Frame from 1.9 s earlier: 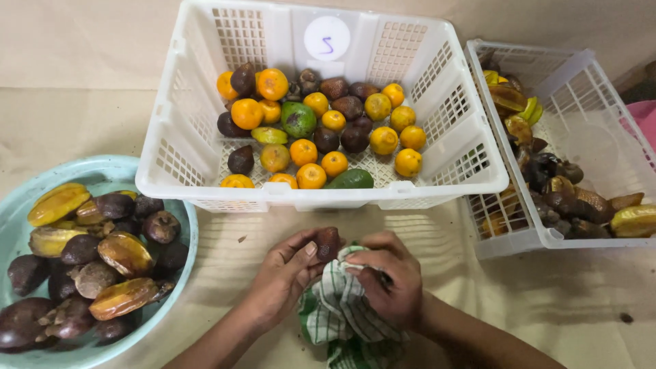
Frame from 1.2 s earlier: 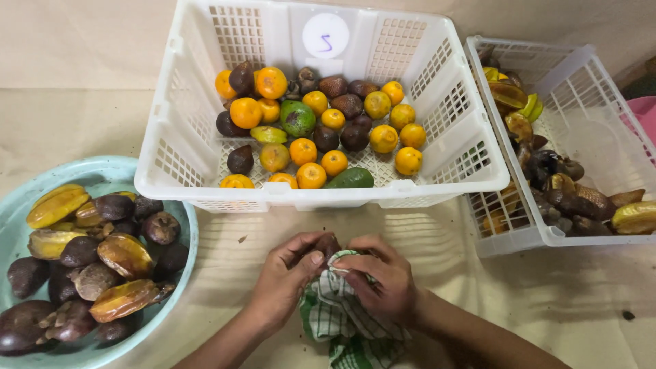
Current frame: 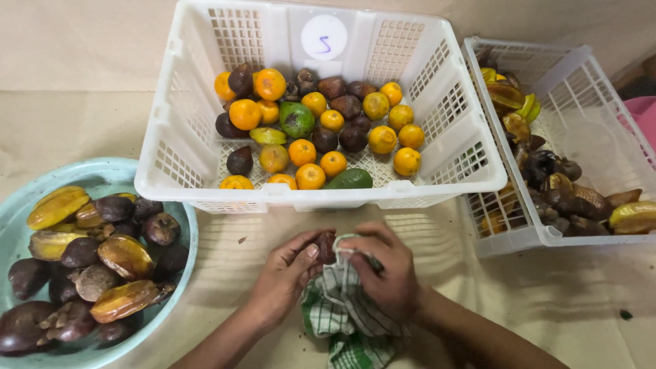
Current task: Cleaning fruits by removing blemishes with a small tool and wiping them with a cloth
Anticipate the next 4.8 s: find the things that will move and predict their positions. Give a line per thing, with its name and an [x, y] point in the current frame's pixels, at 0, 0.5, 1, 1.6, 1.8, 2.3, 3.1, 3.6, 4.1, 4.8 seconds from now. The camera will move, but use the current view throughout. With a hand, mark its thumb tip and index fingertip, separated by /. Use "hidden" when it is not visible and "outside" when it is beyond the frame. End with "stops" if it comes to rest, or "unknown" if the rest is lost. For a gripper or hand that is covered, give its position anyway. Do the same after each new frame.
small dark brown snake fruit: [324, 246] [320, 236] [319, 240] [310, 232] [318, 237] [324, 244] stops
green and white checked cloth: [345, 304] [348, 304] [346, 306] [352, 304] [351, 307] [350, 308] [360, 290] [360, 299] [357, 308] [355, 304]
left hand: [317, 249]/[329, 233] [311, 239]/[324, 223] [307, 238]/[325, 224] [297, 230]/[314, 220] [309, 237]/[324, 225] [313, 242]/[328, 230] [322, 259]/[332, 230] [318, 252]/[328, 234] [315, 248]/[326, 224] [316, 249]/[325, 227]
right hand: [350, 247]/[344, 241] [342, 252]/[334, 245] [339, 260]/[331, 254] [341, 263]/[338, 243] [338, 252]/[331, 237] [343, 261]/[335, 253] [362, 230]/[361, 223] [359, 245]/[354, 239] [348, 256]/[342, 249] [349, 252]/[343, 242]

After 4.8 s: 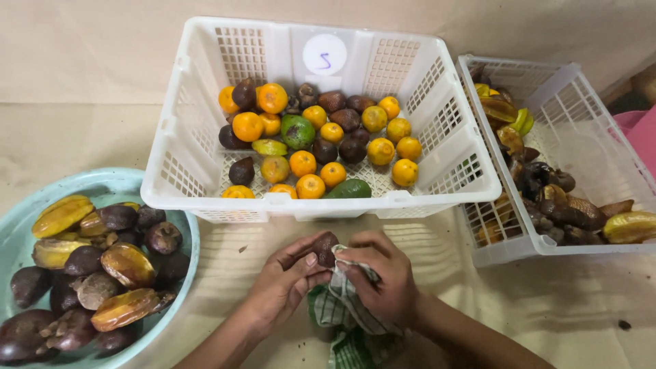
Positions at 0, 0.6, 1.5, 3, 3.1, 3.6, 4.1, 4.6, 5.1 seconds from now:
small dark brown snake fruit: [325, 249] [322, 249] [324, 252] [335, 267] [338, 263] [363, 150] [295, 106] [243, 143] [243, 153]
green and white checked cloth: [353, 310] [357, 305] [358, 301] [357, 294] stops
left hand: [314, 256]/[323, 235] [316, 259]/[325, 237] [313, 256]/[324, 241] [321, 277]/[319, 242] [320, 270]/[321, 242] [345, 311]/[333, 301] [347, 324]/[327, 306] [345, 328]/[324, 306] [340, 324]/[322, 307]
right hand: [347, 259]/[340, 249] [359, 251]/[354, 243] [362, 242]/[358, 235] [330, 292]/[321, 257] [333, 289]/[327, 250] [361, 175]/[352, 133] [294, 125]/[276, 101] [251, 148]/[233, 144] [253, 149]/[233, 151]

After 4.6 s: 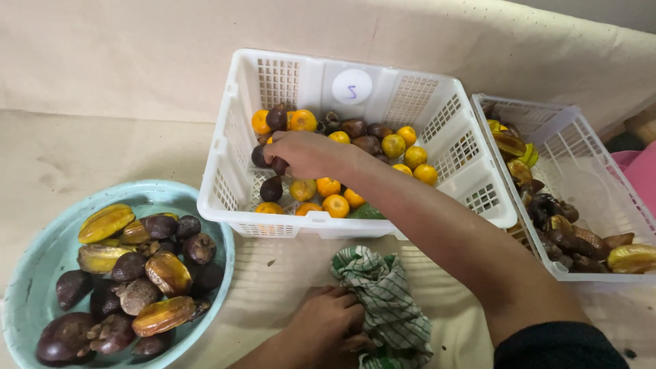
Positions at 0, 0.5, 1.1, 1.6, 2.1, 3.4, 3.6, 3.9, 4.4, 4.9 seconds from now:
reddish-brown scaly snake fruit: [588, 242] [588, 242] [588, 242] [588, 242] [588, 242] [494, 240] [405, 270] [362, 274] [352, 269] [361, 275]
left hand: [373, 345]/[352, 322] [367, 340]/[350, 323] [368, 340]/[353, 321] [357, 332]/[347, 309] [351, 324]/[348, 313] [365, 308]/[364, 290] [364, 303]/[355, 265] [362, 297]/[354, 255] [362, 290]/[344, 260] [368, 298]/[353, 266]
right hand: [288, 169]/[272, 165] [288, 170]/[269, 171] [430, 222]/[424, 217] [406, 315]/[407, 301] [564, 253]/[565, 241] [507, 256]/[501, 221] [412, 286]/[402, 251] [365, 291]/[361, 257] [381, 275]/[374, 249] [377, 284]/[376, 260]

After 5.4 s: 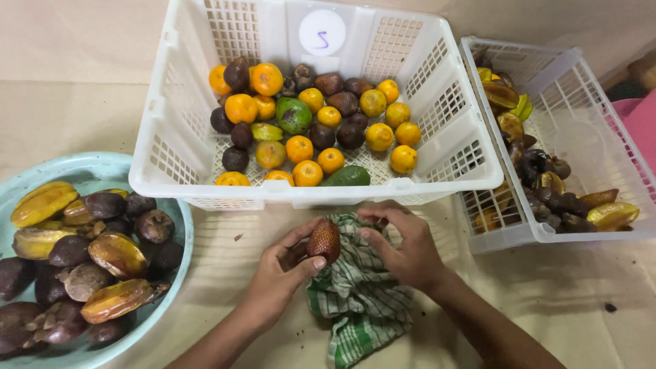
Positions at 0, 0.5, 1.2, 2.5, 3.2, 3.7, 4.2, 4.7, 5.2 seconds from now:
reddish-brown scaly snake fruit: [324, 242] [323, 244] [327, 249] [324, 246] [333, 252] [327, 247] [321, 248] [322, 240] [340, 266]
green and white checked cloth: [357, 290] [358, 292] [364, 289] [364, 288] [360, 299] [358, 296] [369, 309] [367, 309] [360, 313]
left hand: [324, 261]/[322, 225] [327, 263]/[323, 232] [330, 265]/[328, 238] [324, 266]/[324, 232] [334, 264]/[339, 239] [327, 260]/[325, 232] [302, 243]/[334, 239] [311, 252]/[324, 231] [321, 261]/[350, 252]
right hand: [361, 235]/[358, 216] [358, 254]/[362, 243] [373, 221]/[377, 221] [376, 246]/[400, 244] [397, 265]/[376, 260] [382, 266]/[378, 241] [388, 280]/[388, 278] [394, 280]/[380, 279] [350, 311]/[349, 298]

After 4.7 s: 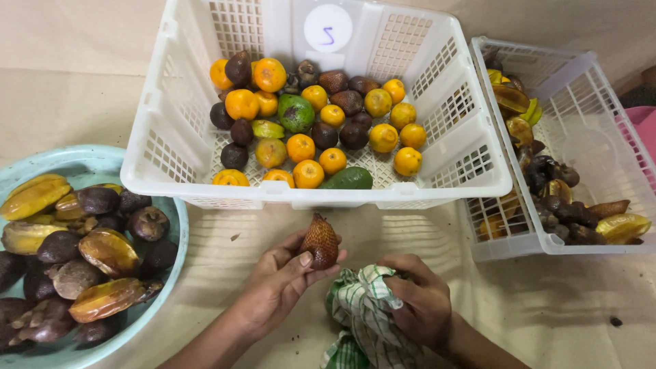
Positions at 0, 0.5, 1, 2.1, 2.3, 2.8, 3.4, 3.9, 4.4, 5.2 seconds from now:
reddish-brown scaly snake fruit: [320, 243] [338, 270] [337, 269] [345, 271] [348, 290] [347, 293] [346, 284] [338, 280] [343, 291] [328, 266]
green and white checked cloth: [365, 315] [356, 320] [366, 323] [362, 315] [380, 297] [376, 307] [376, 305] [374, 307] [379, 300] [362, 315]
left hand: [309, 256]/[323, 233] [319, 265]/[349, 256] [320, 262]/[349, 253] [333, 275]/[352, 256] [336, 282]/[359, 266] [328, 281]/[356, 261] [333, 277]/[358, 259] [334, 281]/[342, 258] [324, 271]/[352, 266] [328, 266]/[341, 252]
right hand: [393, 288]/[379, 285] [347, 319]/[347, 306] [367, 301]/[367, 286] [359, 311]/[352, 296] [380, 269]/[372, 246] [383, 277]/[375, 263] [385, 272]/[374, 261] [389, 273]/[372, 262] [384, 262]/[368, 253] [360, 291]/[346, 274]

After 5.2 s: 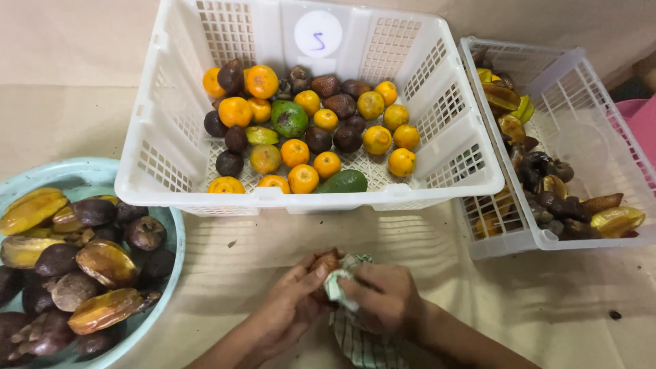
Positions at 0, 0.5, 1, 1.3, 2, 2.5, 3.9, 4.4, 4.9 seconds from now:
reddish-brown scaly snake fruit: [325, 271] [323, 271] [322, 283] [325, 280] [333, 281] [318, 281] [336, 281] [331, 274] [327, 276]
green and white checked cloth: [359, 318] [352, 318] [362, 315] [348, 316] [368, 304] [360, 320] [353, 319] [357, 320] [361, 317]
left hand: [325, 270]/[338, 256] [311, 261]/[343, 254] [316, 265]/[335, 259] [306, 257]/[332, 257] [325, 272]/[336, 256] [320, 269]/[338, 265] [324, 272]/[349, 264] [316, 261]/[342, 253] [312, 258]/[342, 255]
right hand: [356, 294]/[343, 278] [346, 304]/[335, 288] [360, 277]/[347, 264] [338, 316]/[336, 307] [371, 269]/[354, 255] [374, 335]/[374, 325] [351, 310]/[350, 304] [347, 315]/[346, 300] [347, 306]/[346, 287]

